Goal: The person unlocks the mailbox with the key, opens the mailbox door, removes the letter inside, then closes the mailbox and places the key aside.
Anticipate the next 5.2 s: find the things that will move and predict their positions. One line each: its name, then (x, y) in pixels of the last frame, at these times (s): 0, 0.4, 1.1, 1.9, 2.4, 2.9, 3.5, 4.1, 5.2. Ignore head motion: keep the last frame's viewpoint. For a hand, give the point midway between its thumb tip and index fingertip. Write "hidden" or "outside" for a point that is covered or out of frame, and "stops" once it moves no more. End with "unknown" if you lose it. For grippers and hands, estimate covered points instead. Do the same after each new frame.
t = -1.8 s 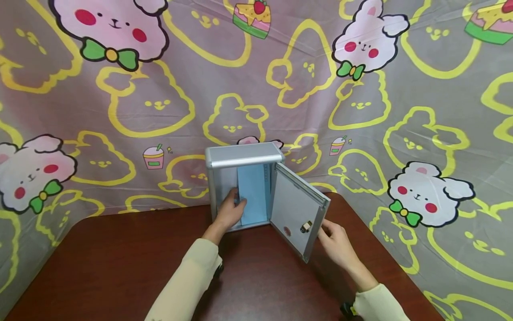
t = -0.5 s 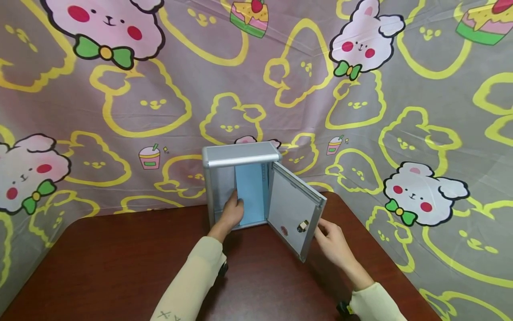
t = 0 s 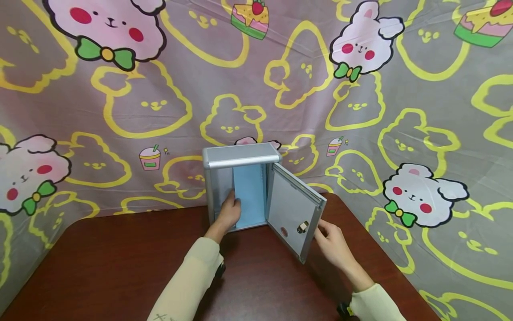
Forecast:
light blue envelope: (249, 195) (249, 196) (250, 198) (251, 201) (252, 203) (251, 206) (250, 210) (246, 217) (241, 248)
left hand: (235, 193) (234, 192) (237, 194) (239, 202) (237, 207) (235, 210) (234, 208) (231, 210) (233, 234)

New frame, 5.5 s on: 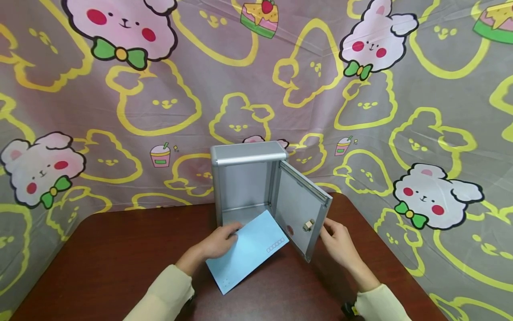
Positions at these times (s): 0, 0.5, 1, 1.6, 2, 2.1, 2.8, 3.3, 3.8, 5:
light blue envelope: (247, 251) (243, 260) (245, 265) stops
left hand: (242, 234) (241, 241) (245, 247) stops

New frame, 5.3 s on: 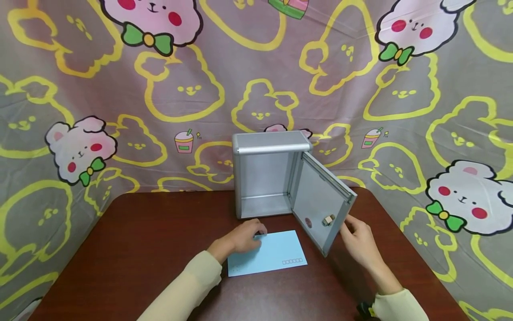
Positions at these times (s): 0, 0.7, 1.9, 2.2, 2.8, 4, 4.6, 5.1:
left hand: (262, 239) (263, 224) (252, 133) (249, 127) (245, 130) stops

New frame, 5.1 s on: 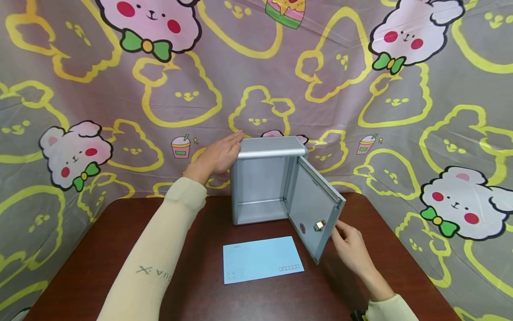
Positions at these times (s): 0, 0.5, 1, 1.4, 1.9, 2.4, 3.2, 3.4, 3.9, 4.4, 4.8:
silver mailbox door: (314, 208) (313, 208) (311, 208) (310, 208) (308, 208) (305, 208) (301, 209) (300, 208) (296, 208) (292, 207) (288, 206)
right hand: (325, 222) (324, 222) (322, 223) (320, 225) (317, 225) (313, 226) (309, 230) (307, 230) (301, 231) (294, 230) (288, 230)

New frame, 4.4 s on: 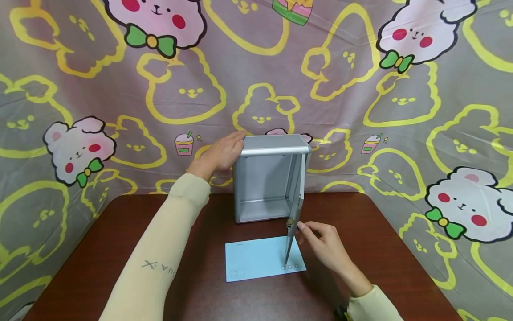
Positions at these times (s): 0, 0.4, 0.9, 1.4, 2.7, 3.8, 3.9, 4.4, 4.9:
silver mailbox door: (296, 206) (292, 206) (290, 205) (288, 203) (282, 200) (276, 196) (276, 196) (274, 194) (273, 193)
small mailbox key: (299, 225) (293, 223) (288, 222) (283, 221) (271, 216) (261, 210) (260, 209) (256, 206) (254, 202)
right hand: (297, 230) (292, 230) (287, 228) (283, 229) (272, 224) (262, 217) (261, 216) (258, 213) (255, 210)

